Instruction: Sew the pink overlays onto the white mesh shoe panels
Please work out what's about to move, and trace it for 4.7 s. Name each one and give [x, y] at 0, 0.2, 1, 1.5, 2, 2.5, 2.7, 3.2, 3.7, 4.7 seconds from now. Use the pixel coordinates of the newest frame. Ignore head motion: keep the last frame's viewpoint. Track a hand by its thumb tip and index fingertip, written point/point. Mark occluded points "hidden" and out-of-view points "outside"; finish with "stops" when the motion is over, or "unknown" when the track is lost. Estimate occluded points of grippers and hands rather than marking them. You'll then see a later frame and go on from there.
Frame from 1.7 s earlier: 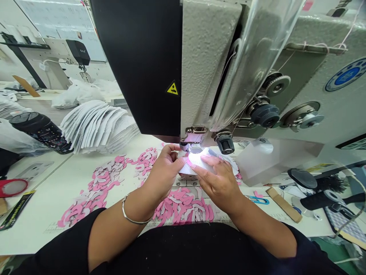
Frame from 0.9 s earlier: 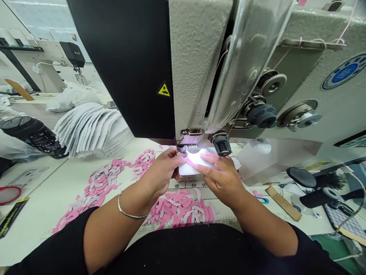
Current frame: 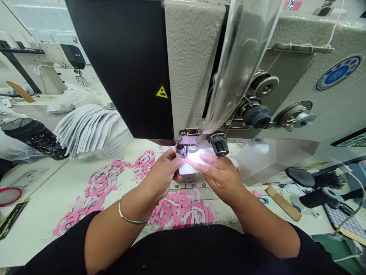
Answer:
white mesh shoe panel: [197, 163] [197, 163] [199, 163] [200, 163] [201, 165] [200, 162] [200, 162] [201, 162] [197, 173] [199, 182]
pink curved overlay: [185, 159] [186, 158] [188, 160] [187, 159] [186, 159] hidden hidden hidden hidden [172, 163]
left hand: [187, 159]/[185, 158] [188, 158]/[185, 160] [187, 174]/[196, 164] [184, 172]/[193, 163] [181, 170]/[188, 161] [180, 166]/[184, 160] [180, 166]/[183, 158] [175, 154]/[179, 151] [154, 172]/[157, 172] [104, 178]/[101, 180]
right hand: [206, 167]/[192, 162] [206, 167]/[191, 162] [206, 167]/[198, 154] [204, 172]/[199, 158] [201, 180]/[199, 160] [196, 174]/[197, 155] [195, 172]/[197, 154] [197, 171]/[197, 151] [199, 182]/[187, 173] [206, 185]/[197, 170]

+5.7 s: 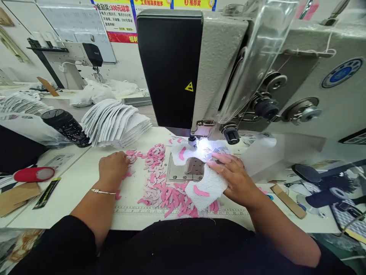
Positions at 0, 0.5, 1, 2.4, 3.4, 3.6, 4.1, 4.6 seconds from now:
white mesh shoe panel: [209, 170] [214, 153] [214, 153] [212, 149] stops
pink curved overlay: [128, 159] [174, 169] [195, 171] [194, 154] stops
left hand: [127, 156]/[123, 163] [170, 161]/[170, 165] [194, 177]/[190, 176] [194, 150]/[189, 153] stops
right hand: [214, 180]/[206, 164] [198, 182]/[196, 176] [197, 175]/[198, 180] [206, 165]/[200, 161] [206, 165]/[197, 158] stops

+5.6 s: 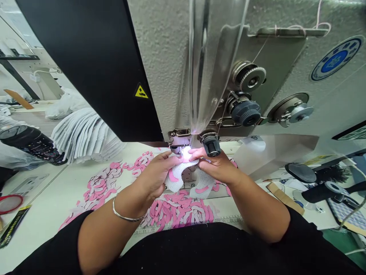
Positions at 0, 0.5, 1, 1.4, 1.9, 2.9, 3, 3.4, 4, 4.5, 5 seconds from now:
white mesh shoe panel: [189, 163] [189, 164] [188, 164] [187, 163] [184, 163] [186, 179] [186, 179] [186, 182] stops
pink curved overlay: [172, 176] [173, 177] [174, 176] [173, 176] [168, 170] [166, 186] [166, 187] [161, 190] hidden hidden hidden
left hand: [186, 159]/[185, 156] [186, 161]/[186, 155] [185, 160]/[187, 154] [184, 160]/[185, 155] [177, 159]/[176, 155] [182, 160]/[184, 161] [182, 160]/[185, 161] [181, 160]/[179, 165] [174, 164]/[177, 165] [178, 166]/[183, 161] [177, 169]/[183, 160]
right hand: [200, 162]/[190, 162] [200, 161]/[190, 162] [200, 159]/[189, 161] [200, 159]/[191, 163] [198, 163]/[187, 159] [192, 171]/[185, 160] [192, 171]/[185, 160] [198, 171]/[185, 161] [198, 170]/[189, 162] [198, 170]/[189, 162] [195, 170]/[188, 163]

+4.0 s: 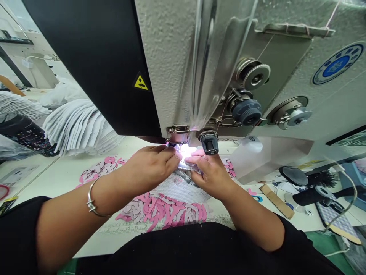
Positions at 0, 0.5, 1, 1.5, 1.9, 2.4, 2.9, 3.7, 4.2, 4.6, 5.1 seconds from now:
white mesh shoe panel: [181, 181] [181, 182] [182, 181] [180, 177] [179, 175] [181, 165] [176, 162] [177, 163] [178, 163] [183, 165] [182, 169]
pink curved overlay: hidden hidden hidden hidden hidden hidden hidden [138, 161] [165, 160] [178, 162] [178, 163]
left hand: [171, 161]/[174, 163] [174, 164]/[180, 158] [173, 166]/[180, 158] [172, 162]/[175, 157] [164, 164]/[164, 164] [174, 156]/[171, 161] [126, 158]/[126, 158] [136, 163]/[138, 162] [162, 157]/[159, 155] [176, 159]/[173, 161] [176, 161]/[171, 162]
right hand: [195, 169]/[186, 160] [194, 169]/[185, 160] [192, 168]/[184, 161] [189, 164]/[184, 157] [188, 164]/[184, 156] [191, 169]/[184, 162] [194, 167]/[186, 158] [193, 167]/[186, 157] [193, 168]/[186, 159] [191, 170]/[185, 162] [191, 174]/[183, 167]

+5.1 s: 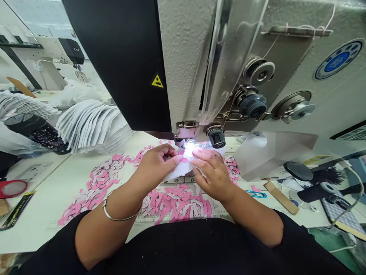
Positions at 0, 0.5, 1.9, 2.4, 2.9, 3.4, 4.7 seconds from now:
white mesh shoe panel: [188, 164] [186, 165] [186, 164] [187, 166] [187, 165] [186, 164] [192, 153]
left hand: [183, 156]/[177, 158] [183, 156]/[176, 159] [187, 151]/[188, 151] [186, 154]/[189, 152] [187, 154]/[189, 154] [185, 152]/[185, 152] [175, 155]/[172, 157]
right hand: [197, 169]/[189, 162] [194, 170]/[187, 162] [199, 157]/[189, 160] [199, 157]/[191, 159] [200, 158]/[191, 158] [199, 158]/[190, 156] [200, 166]/[187, 154]

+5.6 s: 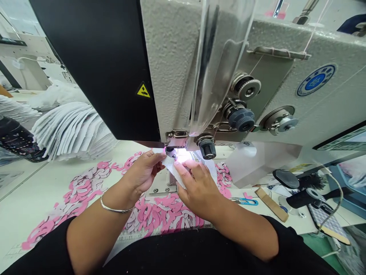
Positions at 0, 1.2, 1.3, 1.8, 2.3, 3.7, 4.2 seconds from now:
white mesh shoe panel: [188, 163] [180, 159] [177, 163] [183, 183] [190, 192] [188, 175] [188, 175]
pink curved overlay: hidden hidden hidden [149, 186] [162, 211] [165, 210] hidden
pink curved overlay: hidden hidden hidden [166, 170] [172, 190] [176, 185] hidden
pink curved overlay: hidden hidden [173, 158] [192, 187] [207, 192] [200, 187] hidden
pink curved overlay: hidden hidden hidden hidden hidden [86, 203] [168, 204]
left hand: [168, 154]/[162, 160] [157, 156]/[153, 161] [156, 173]/[155, 174] [154, 188]/[159, 183] [162, 218]/[167, 218] [91, 207]/[89, 201] [167, 213]/[169, 197]
right hand: [182, 182]/[176, 162] [192, 174]/[182, 168] [195, 172]/[186, 172] [208, 172]/[207, 182] [211, 171]/[212, 175] [217, 166]/[215, 163] [169, 207]/[175, 213]

